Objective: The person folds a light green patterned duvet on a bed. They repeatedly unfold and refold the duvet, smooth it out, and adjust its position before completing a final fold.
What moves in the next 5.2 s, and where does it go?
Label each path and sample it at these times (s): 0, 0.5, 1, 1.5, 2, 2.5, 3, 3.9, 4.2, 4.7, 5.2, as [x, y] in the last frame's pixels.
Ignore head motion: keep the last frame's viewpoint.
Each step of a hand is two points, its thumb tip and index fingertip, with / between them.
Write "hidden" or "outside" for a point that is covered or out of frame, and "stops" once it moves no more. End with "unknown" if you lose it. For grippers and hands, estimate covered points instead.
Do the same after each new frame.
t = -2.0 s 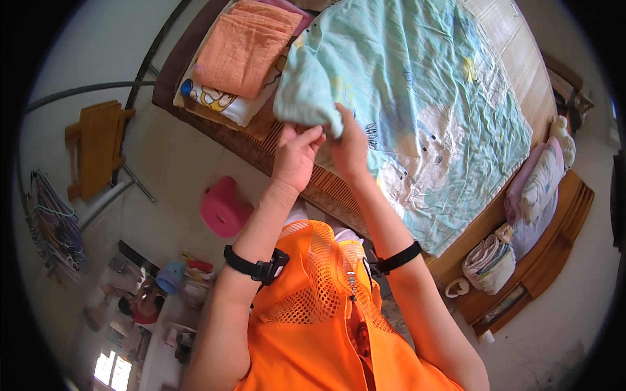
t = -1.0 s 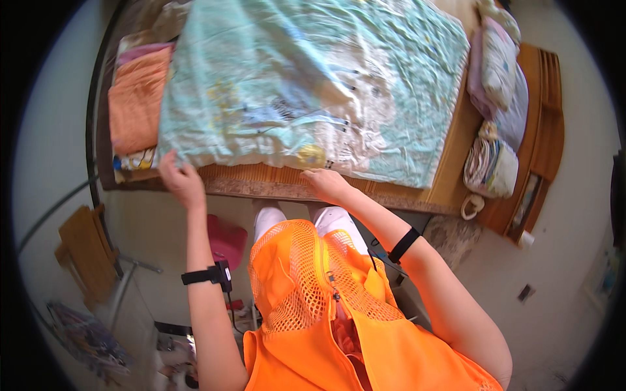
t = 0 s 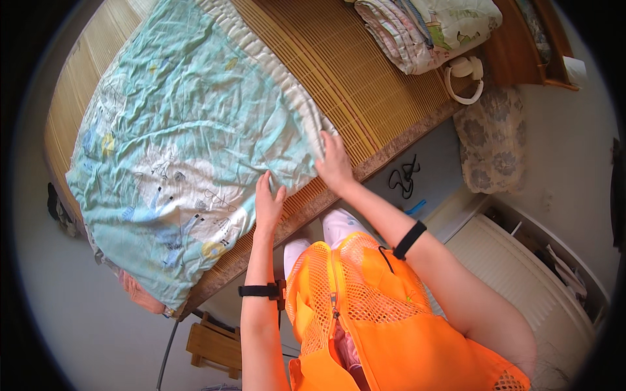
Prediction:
light green patterned duvet: [191, 142] [197, 146] [198, 178] [182, 200] [217, 170] [214, 146] [209, 128] [180, 135] [185, 121] [185, 138] [177, 163]
left hand: [283, 190]/[267, 171] [280, 210]/[268, 183] [262, 217]/[248, 192] [202, 253]/[201, 243] [265, 247]/[256, 229] [210, 164]/[192, 150] [195, 107]/[174, 102] [195, 113]/[177, 105] [195, 114]/[179, 106] [194, 109]/[176, 100] [132, 144]/[116, 129]
right hand: [320, 159]/[325, 133] [343, 141]/[344, 116] [334, 134]/[333, 131] [355, 115]/[353, 106] [365, 165]/[365, 139] [306, 90]/[290, 73] [253, 10]/[275, 2] [231, 32]/[203, 37] [227, 45]/[204, 33] [176, 63]/[158, 58] [189, 82]/[183, 85]

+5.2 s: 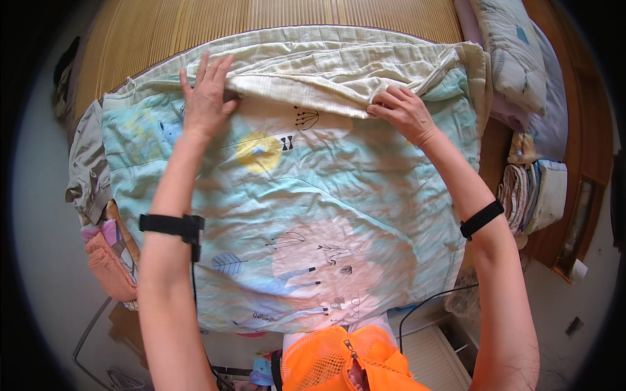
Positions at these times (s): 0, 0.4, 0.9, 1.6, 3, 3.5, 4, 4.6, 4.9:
light green patterned duvet: [293, 186] [287, 181] [276, 183] [256, 188] [197, 185] [241, 161] [279, 159] [326, 159] [328, 149]
folded white quilt and pink blanket bundle: [511, 61] [511, 61] [511, 61] [511, 61] [511, 61] [511, 61] [511, 61] [511, 61] [503, 45]
left hand: [230, 96]/[233, 57] [216, 136]/[217, 107] [179, 138]/[184, 130] [117, 167]/[126, 150] [72, 149]/[71, 134] [185, 172]/[172, 144] [180, 165]/[166, 139] [328, 133]/[302, 115] [325, 138]/[301, 118]
right hand: [380, 113]/[373, 109] [371, 73]/[349, 49] [313, 84]/[301, 59] [329, 107]/[299, 92] [377, 44]/[366, 19] [316, 134]/[302, 79] [297, 129]/[291, 76] [475, 153]/[495, 124] [474, 101]/[501, 72]

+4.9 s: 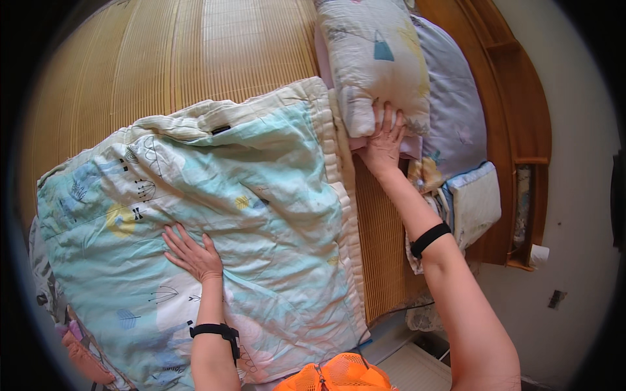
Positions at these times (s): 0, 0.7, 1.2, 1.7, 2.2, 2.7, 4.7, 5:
light green patterned duvet: [205, 244] [194, 241] [200, 234] [209, 237] [229, 255] [269, 261] [314, 276] [323, 273]
folded white quilt and pink blanket bundle: [375, 68] [416, 112] stops
left hand: [202, 234]/[175, 223] [203, 238]/[178, 227] [203, 240]/[181, 226] [200, 239]/[179, 223] [193, 229]/[173, 215] [338, 218]/[322, 200] [297, 90]/[312, 85] [364, 135]/[371, 103]
right hand: [354, 144]/[376, 102] [283, 129]/[284, 113] [355, 81]/[352, 67] [287, 138]/[283, 110] [352, 236]/[362, 220] [326, 288]/[333, 272] [340, 305]/[341, 294] [348, 298]/[356, 283]

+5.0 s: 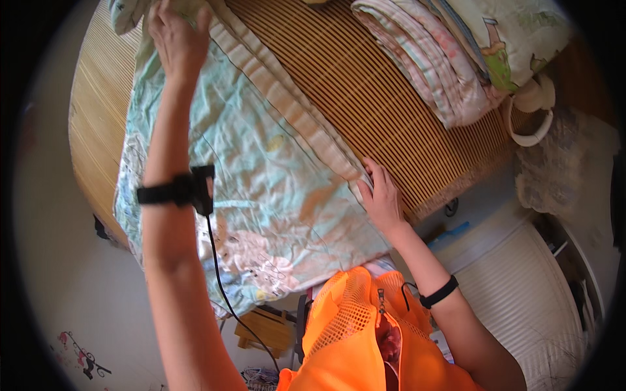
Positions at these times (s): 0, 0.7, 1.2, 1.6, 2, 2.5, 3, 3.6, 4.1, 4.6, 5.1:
light green patterned duvet: [240, 176] [238, 192] [214, 218] [208, 222] [219, 222] [217, 229] [218, 234] [204, 231] [199, 234] [228, 200] [228, 212]
left hand: [206, 12]/[169, 1] [339, 270]/[336, 254] [356, 303]/[326, 278] [312, 342]/[306, 336] [351, 318]/[346, 310] [358, 333]/[337, 326] [322, 331]/[306, 332] [274, 311]/[259, 319] [254, 328]/[251, 327] [310, 293]/[311, 289] [295, 319]/[291, 313]
right hand: [359, 184]/[367, 161] [386, 236]/[389, 223] [343, 313]/[343, 289] [361, 298]/[364, 281] [352, 306]/[359, 288] [349, 318]/[350, 300] [334, 348]/[288, 380] [271, 378]/[243, 385] [301, 374]/[268, 387] [439, 239]/[415, 232] [336, 280]/[328, 272]

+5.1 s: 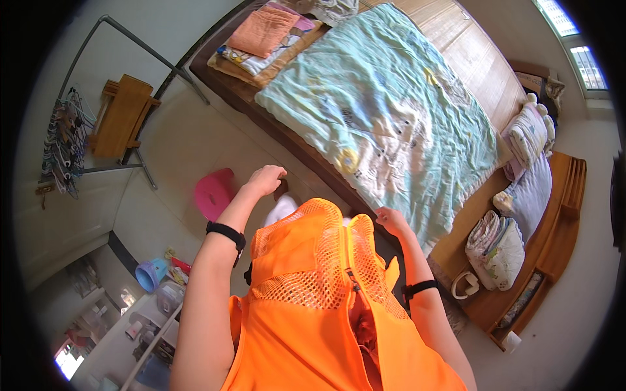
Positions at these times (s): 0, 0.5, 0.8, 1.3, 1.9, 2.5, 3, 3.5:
light green patterned duvet: [386, 122] [386, 122] [386, 122] [386, 122] [380, 127] [386, 123] [380, 113] [369, 120]
left hand: [277, 180]/[282, 173] [250, 145]/[254, 139] [256, 113]/[252, 108] [248, 69]/[249, 76] [273, 118]/[284, 89] [294, 78]/[298, 80] [296, 60]/[299, 70] [269, 92]/[288, 94]
right hand: [376, 221]/[375, 212] [330, 176]/[330, 170] [323, 155]/[323, 150] [276, 138]/[277, 144] [300, 112]/[301, 116] [308, 87]/[314, 92] [291, 90]/[302, 77] [252, 108]/[256, 101]

